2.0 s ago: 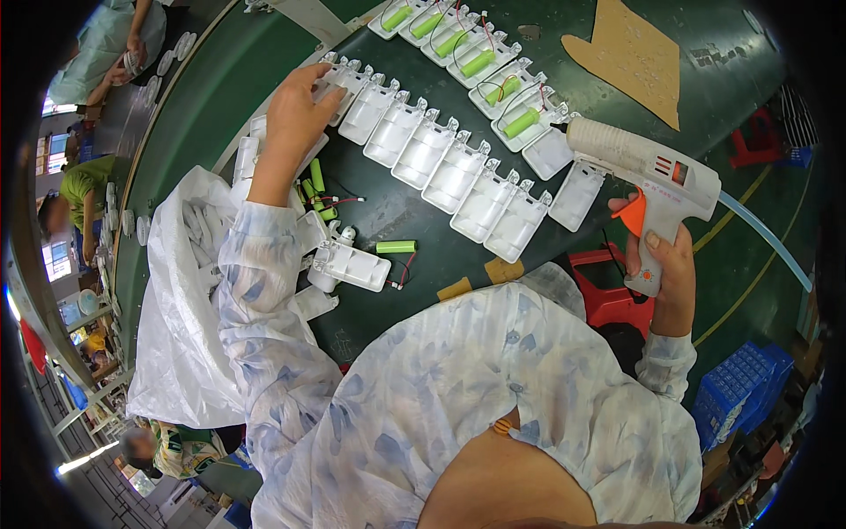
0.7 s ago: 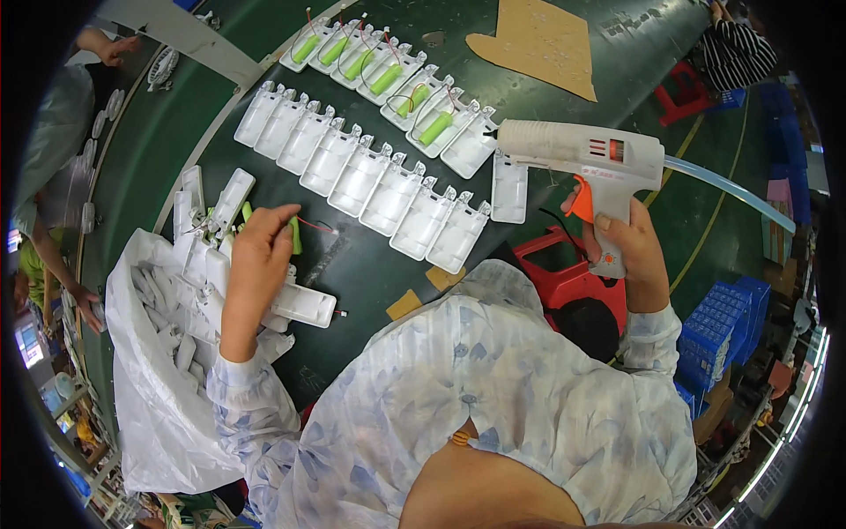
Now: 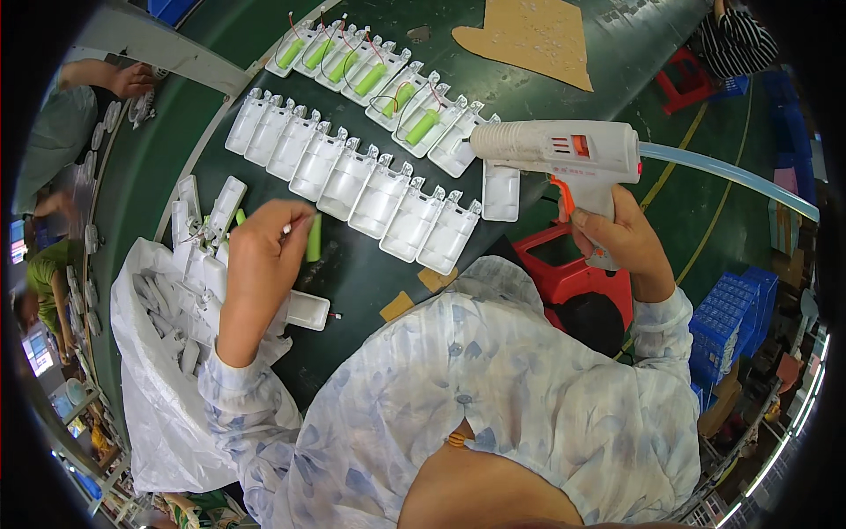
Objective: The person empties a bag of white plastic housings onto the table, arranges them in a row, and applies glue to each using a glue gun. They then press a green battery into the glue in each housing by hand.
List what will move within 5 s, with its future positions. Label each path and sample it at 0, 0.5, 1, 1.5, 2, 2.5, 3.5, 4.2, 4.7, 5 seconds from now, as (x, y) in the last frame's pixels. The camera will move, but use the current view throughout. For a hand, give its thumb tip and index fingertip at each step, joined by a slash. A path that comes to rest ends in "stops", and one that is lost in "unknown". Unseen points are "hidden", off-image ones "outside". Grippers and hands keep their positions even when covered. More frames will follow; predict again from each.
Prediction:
white hot glue gun: (571, 155) (580, 168) (578, 153) (580, 159) (589, 159) (599, 165) (611, 174) (592, 192) (600, 188) (603, 194)
green battery with wires: (313, 238) (390, 184) (461, 142) stops
green battery with wires: hidden hidden hidden hidden hidden hidden (292, 273) (349, 253) (400, 237) (428, 216)
white plastic housing: (500, 189) (500, 189) (500, 189) (503, 183) (490, 177) stops
white plastic housing: (226, 205) (226, 205) (226, 205) (226, 205) (226, 205) (210, 187) (225, 171) stops
left hand: (305, 223)/(308, 217) (457, 126)/(463, 124) (459, 188)/(469, 178) (499, 226)/(496, 223) (463, 211)/(452, 204) (244, 213)/(227, 190) (282, 272)/(275, 221) (347, 299)/(358, 284) (399, 229)/(398, 216) (491, 151)/(492, 147)
right hand: (576, 217)/(562, 200) (585, 227)/(565, 197) (581, 218)/(561, 197) (581, 222)/(568, 205) (599, 219)/(572, 191) (609, 227)/(582, 189) (620, 238)/(595, 204) (601, 252)/(586, 236) (607, 245)/(587, 221) (608, 254)/(589, 227)

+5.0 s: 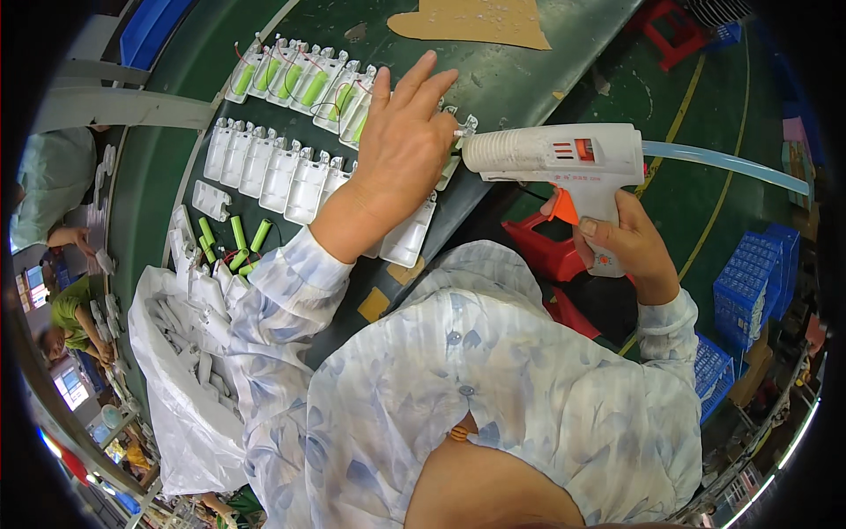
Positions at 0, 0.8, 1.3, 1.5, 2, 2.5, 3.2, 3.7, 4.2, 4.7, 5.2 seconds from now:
white hot glue gun: (571, 159) (566, 143) (581, 153) (591, 148) (529, 152) (400, 211) (393, 152) (423, 95) (485, 63) (504, 49) (508, 34)
green battery with wires: (380, 212) (438, 156) stops
white plastic housing: (219, 151) (219, 151) (219, 151) (219, 151) (219, 151) (216, 145) (233, 106) (261, 65) (260, 73) stops
white plastic housing: (238, 157) (238, 157) (238, 157) (238, 157) (238, 157) (241, 151) (261, 115) (286, 76) (277, 83) stops
white plastic housing: (258, 167) (258, 167) (258, 167) (258, 167) (258, 167) (260, 164) (279, 130) (303, 91) stops
white plastic housing: (280, 179) (280, 179) (280, 179) (280, 179) (280, 179) (285, 176) (308, 143) (334, 105) (327, 92) stops
white plastic housing: (307, 190) (307, 190) (307, 190) (307, 190) (307, 190) (307, 190) (307, 190) (307, 190) (347, 131) (361, 102) (353, 105)
left hand: (443, 134)/(442, 130) (408, 186)/(408, 166) (273, 189)/(256, 170) (241, 180)/(213, 167) (259, 166)/(230, 155) (278, 202)/(242, 153) (303, 161)/(268, 117) (318, 126)/(283, 79) (347, 186)/(328, 177) (375, 155)/(377, 127) (338, 163)/(338, 131)
right hand: (584, 226)/(562, 198) (576, 209)/(557, 189) (587, 216)/(572, 201) (607, 214)/(571, 184) (538, 233)/(494, 184) (400, 282)/(373, 233) (391, 219)/(378, 175) (425, 155)/(406, 125) (494, 125)/(454, 99) (511, 120)/(478, 87) (527, 103)/(490, 72)

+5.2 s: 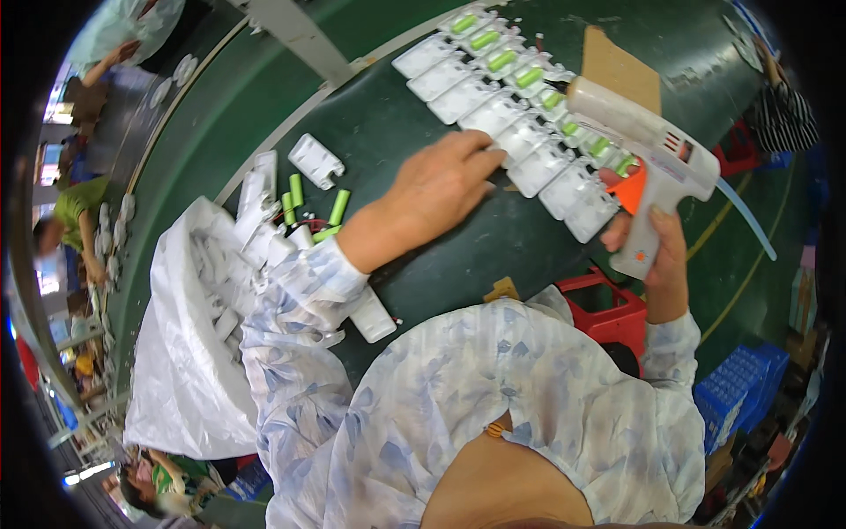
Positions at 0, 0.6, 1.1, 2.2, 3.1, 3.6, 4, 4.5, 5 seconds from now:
white hot glue gun: (657, 145) (628, 99) (611, 81) (479, 28) (508, 30) (508, 23) (505, 27) (521, 43) (516, 50)
green battery with wires: (296, 190) (296, 190) (294, 184) hidden (428, 59) (417, 55) stops
green battery with wires: (338, 208) (338, 208) (338, 208) (338, 208) (338, 208) (338, 208) (361, 182) (388, 155) (415, 111)
left hand: (475, 182)/(490, 154) (470, 145)/(456, 130) (297, 194)/(285, 193) (386, 144)/(382, 145) (428, 44)/(428, 40) (391, 128)/(384, 123) (368, 232)/(370, 223) (384, 159)/(380, 153) (403, 157)/(399, 152)
right hand: (655, 207)/(626, 164) (642, 169)/(604, 126) (632, 143)/(592, 107) (498, 72)/(500, 77) (522, 71)/(515, 74) (515, 60)/(510, 68) (515, 66)/(511, 74) (537, 86)/(530, 89) (531, 97)/(530, 105)

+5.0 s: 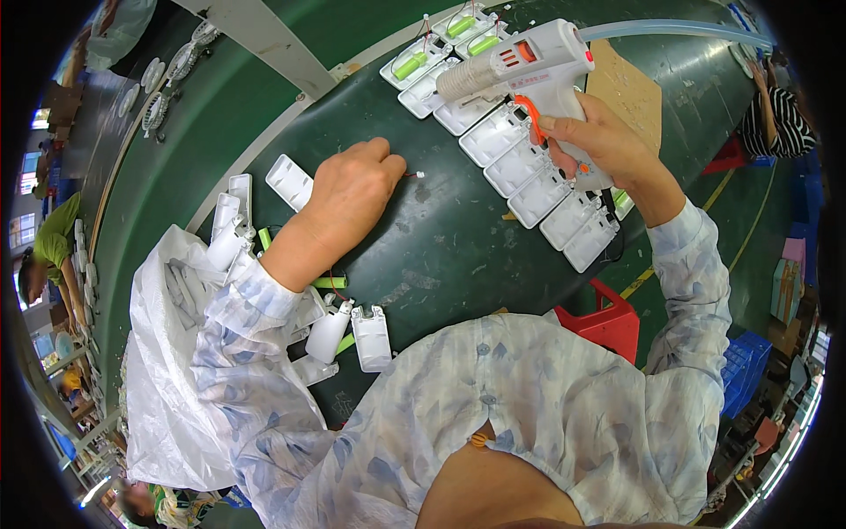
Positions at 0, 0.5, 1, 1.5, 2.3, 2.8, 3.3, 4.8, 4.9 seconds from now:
white hot glue gun: (526, 66) (542, 71) (541, 63) (539, 70) (567, 99) (576, 105) (583, 109) (596, 141) (595, 140)
green battery with wires: (407, 132) (433, 87) stops
green battery with wires: (315, 268) (315, 268) (315, 268) (338, 246) (382, 207) (453, 111) hidden (469, 108) (469, 108)
green battery with wires: (327, 236) (327, 236) (327, 236) (327, 236) hidden hidden hidden (363, 220) (374, 217)
left hand: (392, 178)/(388, 173) (436, 66)/(433, 60) (386, 112)/(376, 106) (330, 257)/(318, 253) (383, 213)/(382, 198) (447, 111)/(441, 102) (471, 91)/(470, 79) (357, 217)/(353, 202) (366, 206)/(364, 192)
right hand: (540, 122)/(536, 128) (554, 127)/(545, 128) (552, 118)/(542, 120) (550, 125)/(544, 131) (577, 158)/(570, 163) (584, 161)/(572, 158) (589, 168)/(573, 158) (602, 202)/(592, 201) (602, 201)/(593, 201)

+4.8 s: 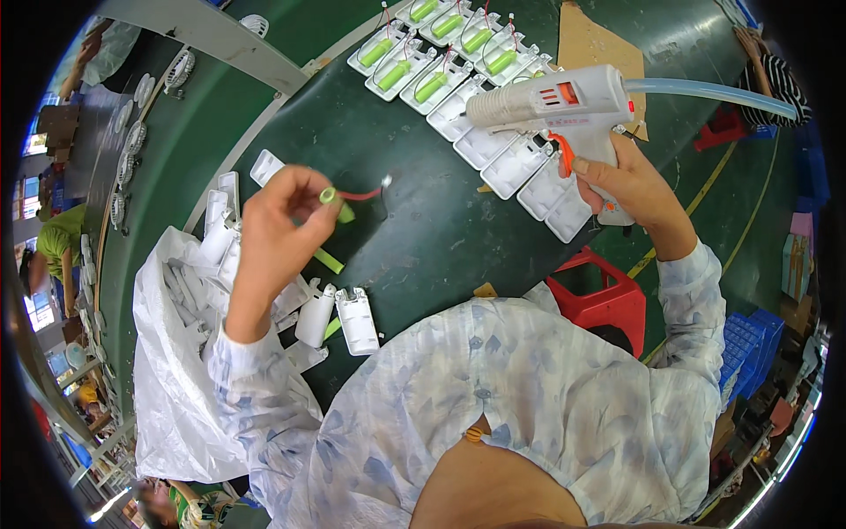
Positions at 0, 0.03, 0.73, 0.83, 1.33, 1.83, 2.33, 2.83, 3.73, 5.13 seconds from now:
white hot glue gun: (562, 103) (561, 102) (569, 105) (571, 106) (579, 114) (571, 101) (582, 112) (589, 127) (600, 153) (615, 149)
green battery with wires: (337, 205) (346, 201) (407, 152) (415, 146) (459, 118) (457, 110) stops
green battery with wires: (328, 261) (328, 261) (328, 261) (328, 261) (328, 261) (328, 261) (330, 255) (380, 199) (486, 145) (483, 137)
left hand: (330, 202)/(326, 189) (337, 190)/(335, 178) (398, 163)/(396, 150) (418, 121)/(413, 111) (460, 98)/(469, 89) (359, 194)/(365, 183) (315, 258)/(322, 245) (372, 212)/(373, 205) (490, 122)/(488, 118) (313, 319)/(304, 287)
right hand: (576, 163)/(568, 166) (576, 163)/(568, 165) (581, 163)/(564, 153) (581, 166)/(563, 154) (588, 173)/(569, 157) (577, 158)/(564, 152) (586, 166)/(571, 165) (597, 186)/(579, 173) (607, 213)/(590, 198) (620, 202)/(591, 189)

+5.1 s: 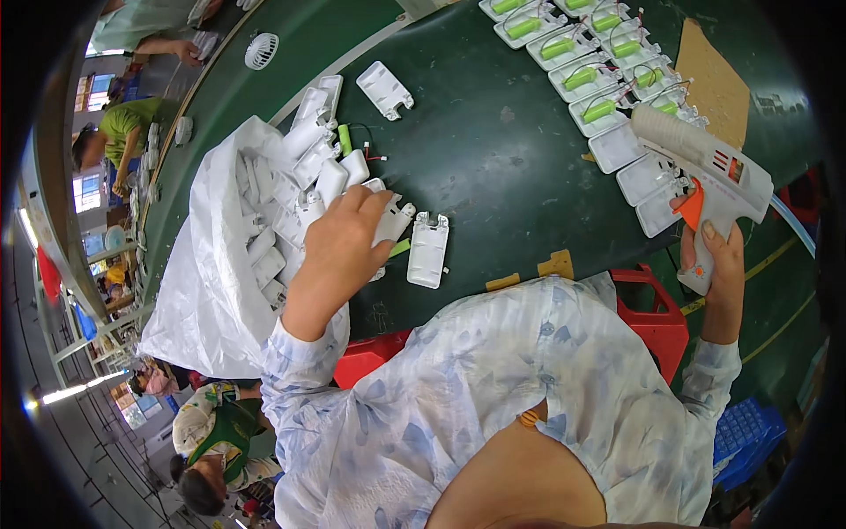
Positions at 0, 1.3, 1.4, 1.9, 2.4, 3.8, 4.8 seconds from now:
white hot glue gun: (714, 169) (724, 185) (726, 187) (700, 204) (709, 207) (706, 208) (717, 249)
green battery with wires: (345, 139) (514, 142) (515, 142) (568, 145) (619, 151) (611, 145) (611, 145)
green battery with wires: hidden (495, 112) (477, 107) (477, 107) (477, 107) (478, 116) (562, 166)
left hand: (383, 233)/(385, 199) (512, 150)/(486, 130) (528, 165)/(501, 128) (511, 139)/(506, 133) (622, 135)/(628, 132) (476, 120)/(469, 99) (570, 146)/(570, 142)
right hand: (707, 219)/(683, 199) (715, 243)/(700, 207) (719, 244)/(702, 212) (690, 259)/(682, 249) (698, 261)/(687, 250) (696, 262)/(684, 244) (701, 297)/(693, 287)

